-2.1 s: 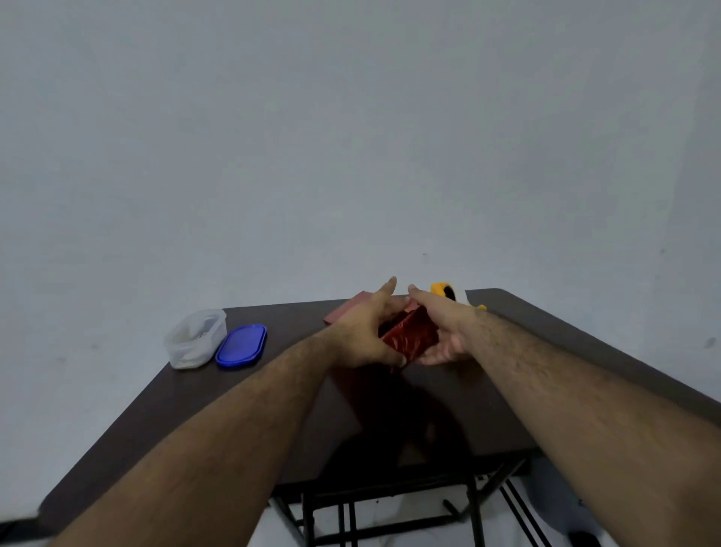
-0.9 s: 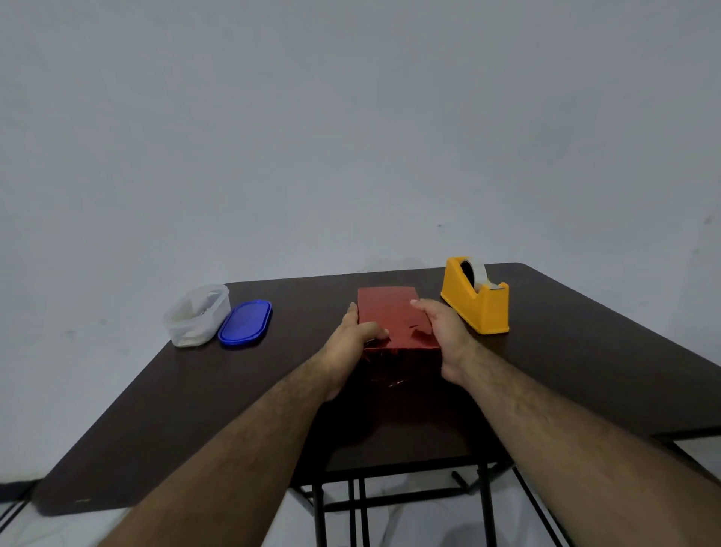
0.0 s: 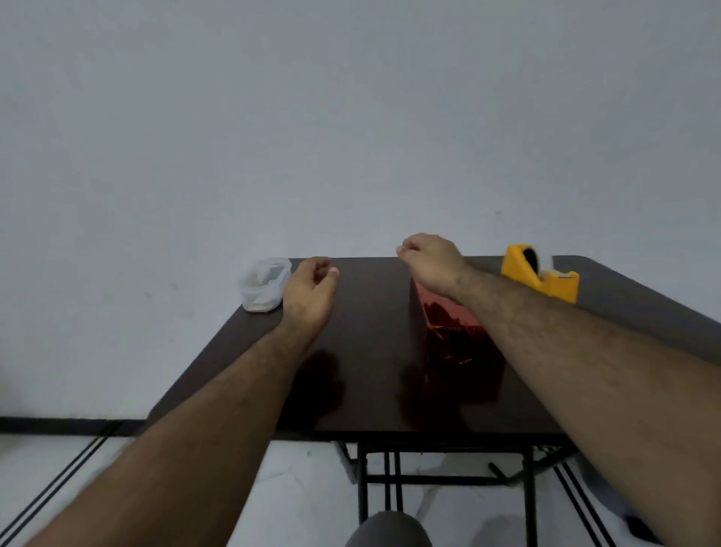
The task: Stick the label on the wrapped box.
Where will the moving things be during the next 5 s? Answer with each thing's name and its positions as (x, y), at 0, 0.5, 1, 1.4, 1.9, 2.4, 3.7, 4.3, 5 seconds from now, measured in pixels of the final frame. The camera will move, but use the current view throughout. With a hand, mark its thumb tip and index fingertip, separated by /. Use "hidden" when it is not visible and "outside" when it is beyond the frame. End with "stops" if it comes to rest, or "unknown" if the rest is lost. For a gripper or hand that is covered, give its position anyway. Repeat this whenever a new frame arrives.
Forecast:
white gift label: hidden hidden hidden (255, 267) hidden hidden hidden (355, 231) (384, 233)
pale yellow backing paper: hidden hidden hidden hidden (303, 262) (308, 277) (320, 275) (316, 276) (367, 322)
left hand: (334, 269)/(330, 265) (274, 300)/(255, 284) (263, 302)/(253, 287) (264, 294)/(252, 286) (274, 264)/(295, 278) (299, 278)/(307, 280) (316, 285)/(320, 291) (291, 279)/(295, 290) (400, 206)/(404, 230)
right hand: (400, 247)/(405, 260) (274, 257)/(271, 255) (268, 288)/(268, 283) (267, 256)/(259, 247) (328, 278)/(321, 273) (331, 278)/(329, 259) (328, 284)/(323, 285) (385, 215)/(380, 226) (419, 215)/(427, 230)

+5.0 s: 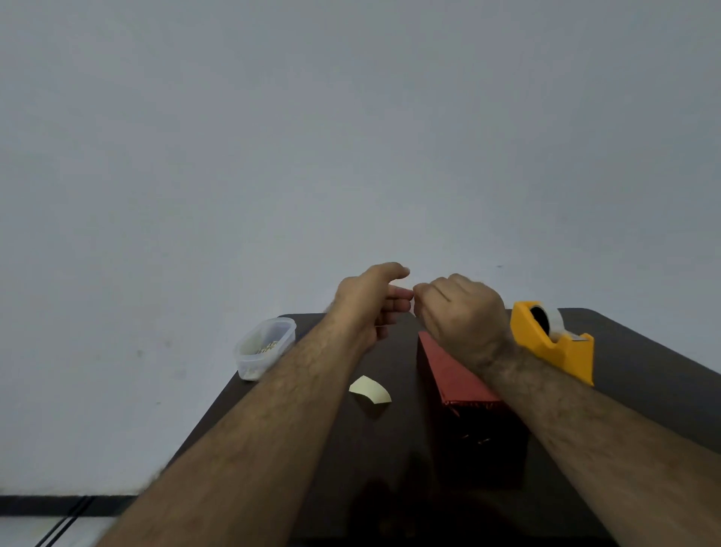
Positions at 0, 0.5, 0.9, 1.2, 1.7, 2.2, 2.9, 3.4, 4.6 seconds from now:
white gift label: (391, 300) (416, 303) (420, 270) (424, 271) (440, 284) (453, 326) (450, 340) stops
clear plastic container: (265, 348) (265, 348) (265, 348) (265, 348) (265, 348) (265, 348) (265, 348) (265, 348) (279, 340)
left hand: (408, 275)/(412, 299) (413, 298)/(411, 300) (404, 282)/(407, 291) (397, 277)/(398, 293) (417, 289)/(412, 301) (425, 330)/(426, 333) (425, 337)/(422, 341) (437, 333)/(438, 331) (294, 342)/(274, 324)
right hand: (427, 283)/(435, 298) (436, 288)/(443, 298) (429, 295)/(435, 291) (471, 262)/(468, 274) (472, 285)/(471, 293) (480, 323)/(484, 326) (479, 340)/(488, 342) (464, 337)/(459, 332) (346, 349)/(358, 348)

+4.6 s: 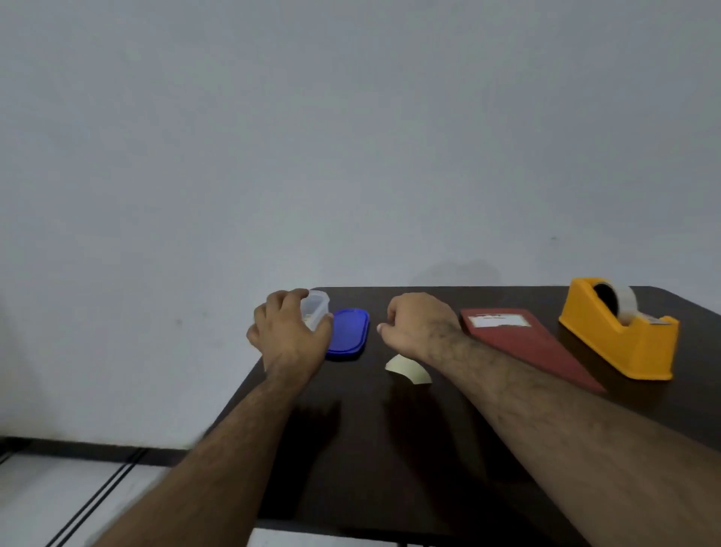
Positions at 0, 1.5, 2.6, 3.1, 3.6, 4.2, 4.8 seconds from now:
blue plastic lid: (347, 332) (306, 313) (321, 312) stops
clear plastic container: (309, 314) (307, 330) (319, 335) (320, 337) (331, 337) (335, 337) (326, 340)
left hand: (325, 317)/(303, 297) (312, 333)/(264, 303) (322, 350)/(275, 305) (322, 351)/(296, 311) (321, 320)/(305, 319) (319, 327)/(314, 308) (299, 310)/(285, 308)
right hand: (380, 325)/(392, 324) (295, 334)/(295, 309) (306, 313)/(332, 287) (305, 315)/(327, 307) (328, 295)/(335, 292) (336, 298)/(329, 291) (348, 297)/(356, 308)

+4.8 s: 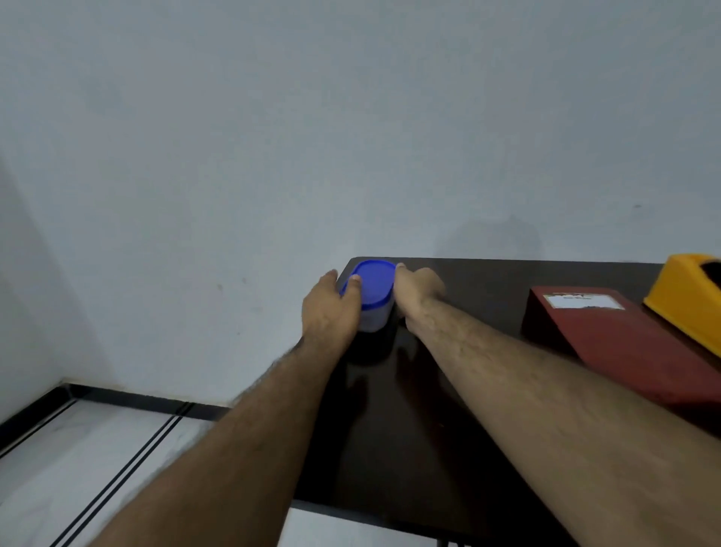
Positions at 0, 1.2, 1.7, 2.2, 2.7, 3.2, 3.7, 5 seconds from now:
red wrapped box: (620, 344) hidden (643, 344) (578, 293) (552, 270) (553, 281) stops
white gift label: (584, 301) (584, 301) (584, 301) (567, 268) (542, 249) stops
blue plastic lid: (372, 281) (359, 261) stops
clear plastic container: (373, 312) (359, 281) stops
yellow tape dispenser: (689, 300) (689, 300) (689, 300) (689, 300) (689, 300) (682, 311) outside outside
left hand: (354, 281)/(337, 278) (412, 244)/(406, 231) (616, 323)/(575, 314) (556, 290)/(548, 281) (538, 258)/(527, 260) outside outside (624, 333)/(601, 323)
right hand: (403, 268)/(410, 280) (484, 266)/(479, 251) (672, 302)/(643, 329) (637, 295)/(615, 299) (615, 257)/(600, 273) outside outside (661, 351)/(671, 339)

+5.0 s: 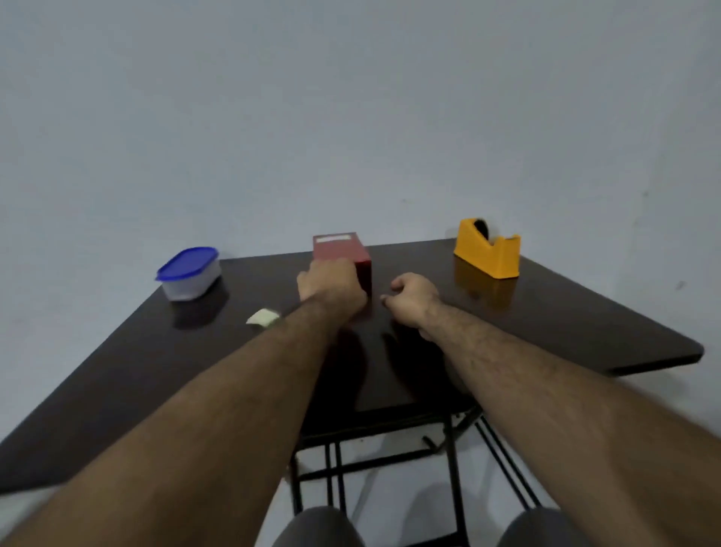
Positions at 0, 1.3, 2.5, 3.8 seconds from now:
pale yellow backing paper: (264, 318) (417, 176) outside hidden
left hand: (356, 285)/(347, 282) (417, 172)/(408, 166) outside (661, 181)/(658, 179)
right hand: (380, 294)/(392, 286) (422, 193)/(424, 164) outside (689, 193)/(674, 196)

